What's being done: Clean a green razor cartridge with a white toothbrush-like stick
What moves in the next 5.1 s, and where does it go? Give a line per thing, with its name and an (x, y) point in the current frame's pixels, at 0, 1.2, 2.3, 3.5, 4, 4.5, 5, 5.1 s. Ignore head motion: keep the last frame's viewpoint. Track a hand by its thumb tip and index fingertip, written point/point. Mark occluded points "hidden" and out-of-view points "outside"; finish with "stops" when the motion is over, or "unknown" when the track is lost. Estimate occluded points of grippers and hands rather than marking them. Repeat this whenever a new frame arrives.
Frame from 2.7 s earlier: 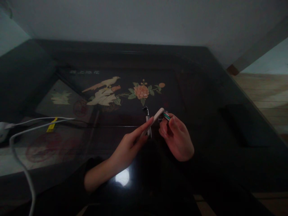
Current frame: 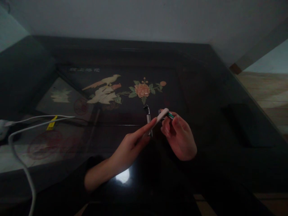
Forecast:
left hand: (148, 138)/(155, 119) (150, 139)/(156, 120) (148, 137)/(154, 118) (148, 135)/(153, 118) (151, 143)/(159, 123) (148, 137)/(154, 119) stops

